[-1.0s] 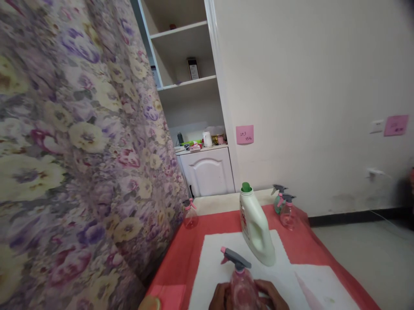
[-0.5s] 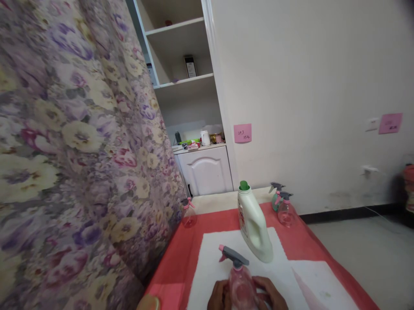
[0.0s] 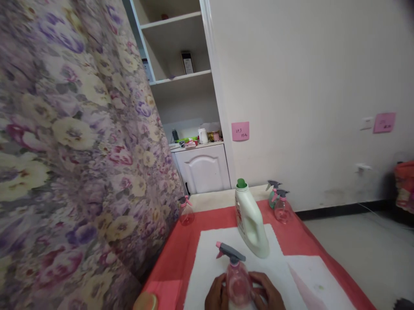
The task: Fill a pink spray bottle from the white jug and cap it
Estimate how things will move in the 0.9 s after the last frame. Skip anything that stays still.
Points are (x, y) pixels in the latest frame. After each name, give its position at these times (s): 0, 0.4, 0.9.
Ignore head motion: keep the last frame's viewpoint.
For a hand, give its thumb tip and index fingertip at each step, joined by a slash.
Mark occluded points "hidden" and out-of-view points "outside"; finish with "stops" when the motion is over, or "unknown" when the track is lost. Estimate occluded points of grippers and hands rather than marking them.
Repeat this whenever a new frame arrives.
left hand: (228, 285)/(230, 277) (229, 284)/(232, 286) (221, 291)/(224, 274)

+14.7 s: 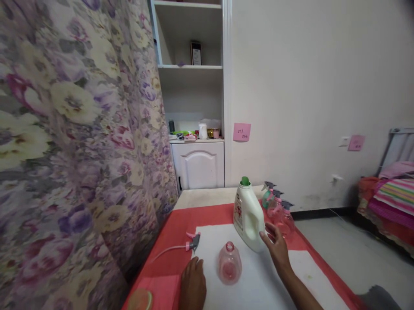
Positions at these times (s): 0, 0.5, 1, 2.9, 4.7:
white jug with green spout: (248, 216) (248, 217) hidden hidden (290, 240)
left hand: (195, 274)/(201, 262) (193, 274)/(201, 262) (194, 273)/(200, 261) (234, 249)/(234, 242) (234, 249)/(236, 244)
right hand: (262, 232)/(266, 225) (250, 216)/(256, 224) unknown

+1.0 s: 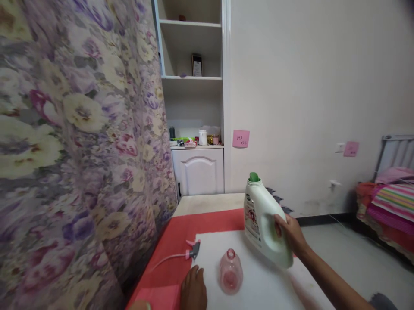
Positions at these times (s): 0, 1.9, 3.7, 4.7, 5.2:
left hand: (194, 283)/(201, 271) (235, 257)/(236, 250) stops

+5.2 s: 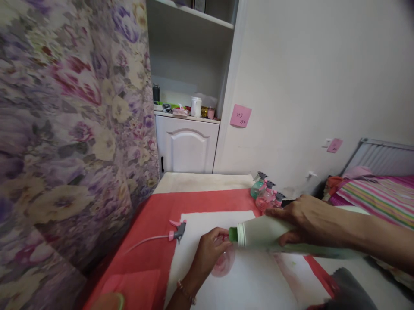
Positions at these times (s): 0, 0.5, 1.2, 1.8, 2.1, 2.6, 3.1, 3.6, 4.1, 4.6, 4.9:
left hand: (229, 243)/(232, 237) (230, 244)/(232, 237) (228, 251)/(230, 233) stops

